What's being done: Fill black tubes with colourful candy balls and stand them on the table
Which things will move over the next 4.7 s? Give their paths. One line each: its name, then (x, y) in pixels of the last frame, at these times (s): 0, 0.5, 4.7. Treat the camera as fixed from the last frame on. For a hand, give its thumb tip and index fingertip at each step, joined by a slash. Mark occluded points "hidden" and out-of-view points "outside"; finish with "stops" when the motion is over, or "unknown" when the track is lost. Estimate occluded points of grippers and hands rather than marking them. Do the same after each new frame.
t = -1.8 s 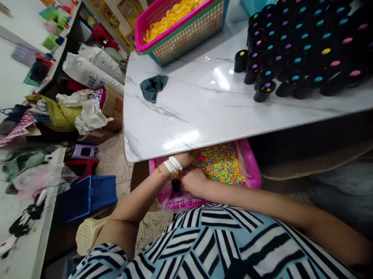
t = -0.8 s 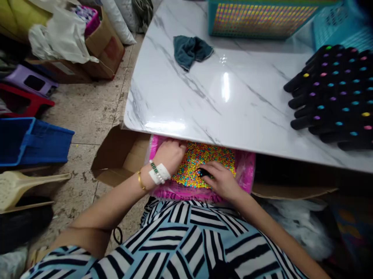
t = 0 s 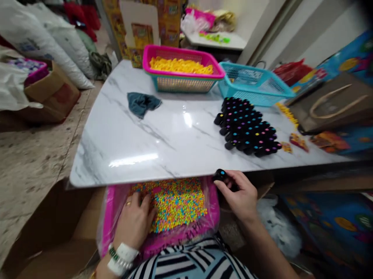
black tube with blue dot: (222, 176) (247, 156) (240, 154)
left hand: (154, 206)/(152, 198) (159, 208)/(159, 198) (181, 201)/(179, 183)
right hand: (219, 181)/(221, 174) (238, 159)/(243, 155) (186, 216)/(193, 191)

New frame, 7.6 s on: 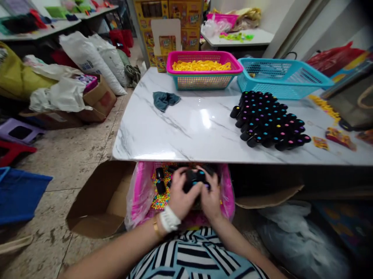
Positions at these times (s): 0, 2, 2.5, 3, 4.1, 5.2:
bunch of black tubes: hidden hidden (276, 176) (220, 180) (183, 188) hidden
tube with yellow cap: hidden hidden hidden (228, 168) hidden (182, 183)

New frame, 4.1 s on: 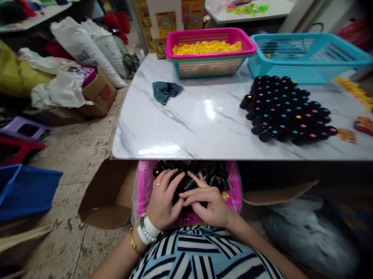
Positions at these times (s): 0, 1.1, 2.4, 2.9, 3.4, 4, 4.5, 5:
tube with yellow cap: hidden (183, 179) (201, 146) (258, 47) (283, 57) stops
left hand: (180, 194)/(184, 177) (199, 187)/(195, 175) unknown
right hand: (192, 200)/(182, 205) (221, 187)/(215, 180) (196, 149)/(191, 145) (266, 15)/(271, 20) (274, 151)/(273, 152) (257, 139)/(263, 147) (257, 135)/(263, 145) (257, 135)/(263, 146)

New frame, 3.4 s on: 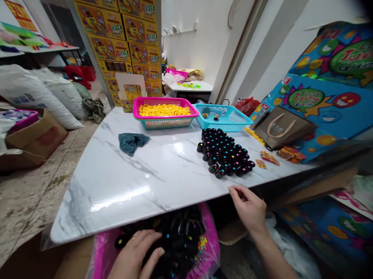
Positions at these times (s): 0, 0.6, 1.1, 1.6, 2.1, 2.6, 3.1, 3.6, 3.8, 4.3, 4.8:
black tube with blue dot: hidden hidden hidden hidden hidden hidden hidden (183, 233) (208, 224) (229, 229) (224, 216)
left hand: (160, 248)/(162, 234) (200, 146)/(198, 143) (206, 156)/(203, 154) (214, 171)/(208, 171) (197, 222)/(195, 221) (177, 264)/(177, 249) (170, 260)/(163, 260) (177, 255)/(178, 245) (195, 247)/(195, 240) (207, 257)/(202, 256) (189, 227)/(183, 221)
right hand: (230, 190)/(230, 189) (217, 179)/(223, 186) (217, 176)/(223, 183) (217, 176)/(223, 184) (218, 206)/(220, 216) (189, 247)/(184, 233) (188, 221)/(190, 213) (181, 238)/(183, 226) (207, 224)/(208, 219) (229, 223)/(227, 221) (224, 211)/(223, 212)

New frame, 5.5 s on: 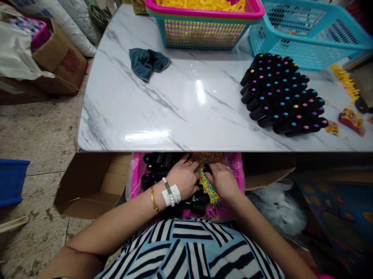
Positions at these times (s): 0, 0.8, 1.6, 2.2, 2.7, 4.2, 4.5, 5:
black tube with blue dot: (207, 169) (233, 163) (269, 129) (265, 129) stops
black tube with purple dot: hidden hidden (206, 176) (215, 168) (213, 173) (219, 170) (219, 170) (209, 170)
left hand: (199, 189)/(197, 177) (198, 184)/(200, 174) (203, 180)/(206, 171) (203, 181)/(207, 170) (198, 173)/(204, 161) (196, 170)/(200, 163) (197, 172)/(200, 163) (196, 167)/(198, 157)
right hand: (208, 172)/(206, 168) (232, 165)/(237, 155) (266, 131)/(273, 136) (215, 173)/(215, 165) (213, 178)/(209, 169) (226, 174)/(220, 166) (226, 173)/(220, 165) (214, 172)/(208, 166)

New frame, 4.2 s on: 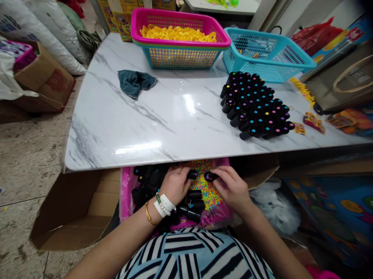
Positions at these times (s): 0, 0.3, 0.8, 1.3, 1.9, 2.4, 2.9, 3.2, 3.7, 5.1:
black tube with purple dot: (210, 177) (210, 177) (202, 178) (204, 184) (257, 137) hidden hidden hidden hidden hidden
black tube with purple dot: (192, 174) (192, 175) (190, 171) (190, 173) (195, 176) (202, 177) (195, 173) (194, 185) (206, 181) (235, 138)
left hand: (189, 179)/(192, 172) (191, 181)/(192, 172) (189, 177)/(190, 166) (188, 177)/(191, 167) (194, 181)/(198, 171) (196, 185)/(197, 173) (190, 175)/(191, 163) (185, 174)/(185, 168) (190, 173)/(195, 162) (190, 184)/(194, 173)
right hand: (217, 180)/(210, 173) (217, 180)/(211, 172) (206, 180)/(200, 174) (206, 188)/(203, 180) (256, 142)/(259, 143) (200, 182)/(198, 171) (201, 180)/(194, 175) (197, 186)/(191, 182) (205, 185)/(205, 175) (206, 183)/(196, 175)

